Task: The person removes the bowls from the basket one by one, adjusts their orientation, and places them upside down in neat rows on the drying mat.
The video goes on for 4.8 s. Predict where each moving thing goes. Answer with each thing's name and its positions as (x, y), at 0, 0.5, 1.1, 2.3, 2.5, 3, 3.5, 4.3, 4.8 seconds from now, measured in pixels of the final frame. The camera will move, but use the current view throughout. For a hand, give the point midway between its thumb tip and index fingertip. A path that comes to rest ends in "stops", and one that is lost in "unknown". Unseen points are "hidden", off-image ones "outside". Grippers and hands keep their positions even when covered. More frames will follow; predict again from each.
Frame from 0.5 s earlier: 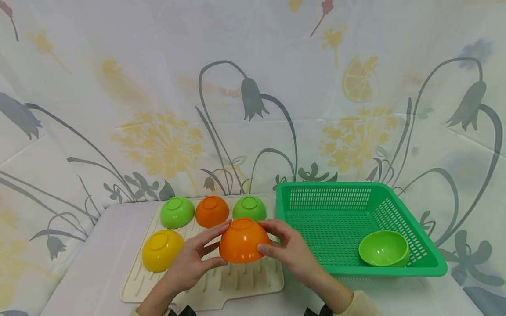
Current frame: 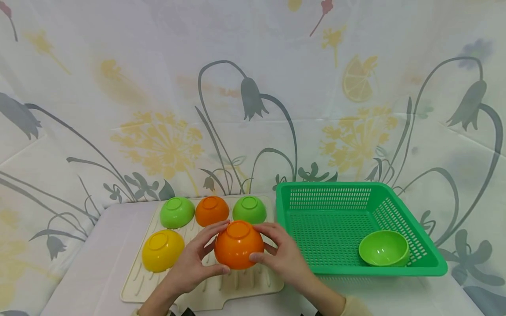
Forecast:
orange plastic bowl: (239, 245) (229, 250) (221, 251) (208, 244) stops
left hand: (233, 242) (228, 245) (223, 247) (208, 240) stops
right hand: (251, 239) (240, 244) (232, 246) (218, 245) (219, 246) (230, 233) (276, 215) (375, 201) (373, 215)

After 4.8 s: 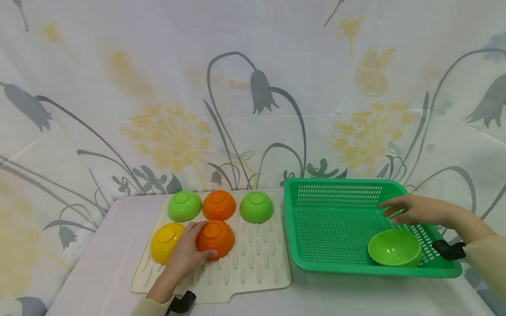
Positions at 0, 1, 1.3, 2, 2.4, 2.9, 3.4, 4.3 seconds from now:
green plastic bowl: (395, 249) (393, 247) (392, 244) (371, 225) (363, 226) (344, 230) (316, 237) (264, 236)
left hand: (217, 236) (216, 236) (216, 236) (216, 236) (216, 236) (216, 235) (216, 234) (248, 236)
right hand: (384, 214) (394, 227) (394, 224) (380, 209) (375, 211) (358, 217) (331, 222) (283, 221)

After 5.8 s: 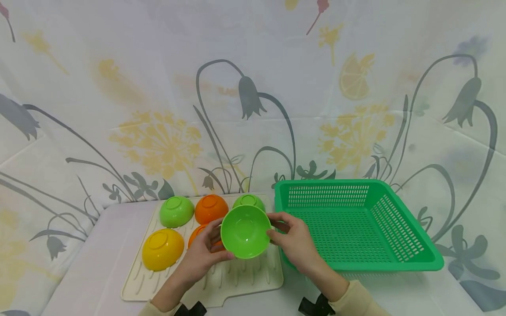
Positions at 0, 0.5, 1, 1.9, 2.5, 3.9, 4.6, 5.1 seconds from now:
green plastic bowl: (246, 232) (244, 232) (243, 232) (247, 239) (246, 237) (240, 244) (246, 246) (248, 245)
left hand: (234, 233) (234, 232) (233, 236) (242, 250) (231, 237) (235, 242) (242, 243) (245, 242)
right hand: (268, 223) (265, 223) (264, 223) (258, 225) (259, 228) (250, 239) (256, 242) (259, 240)

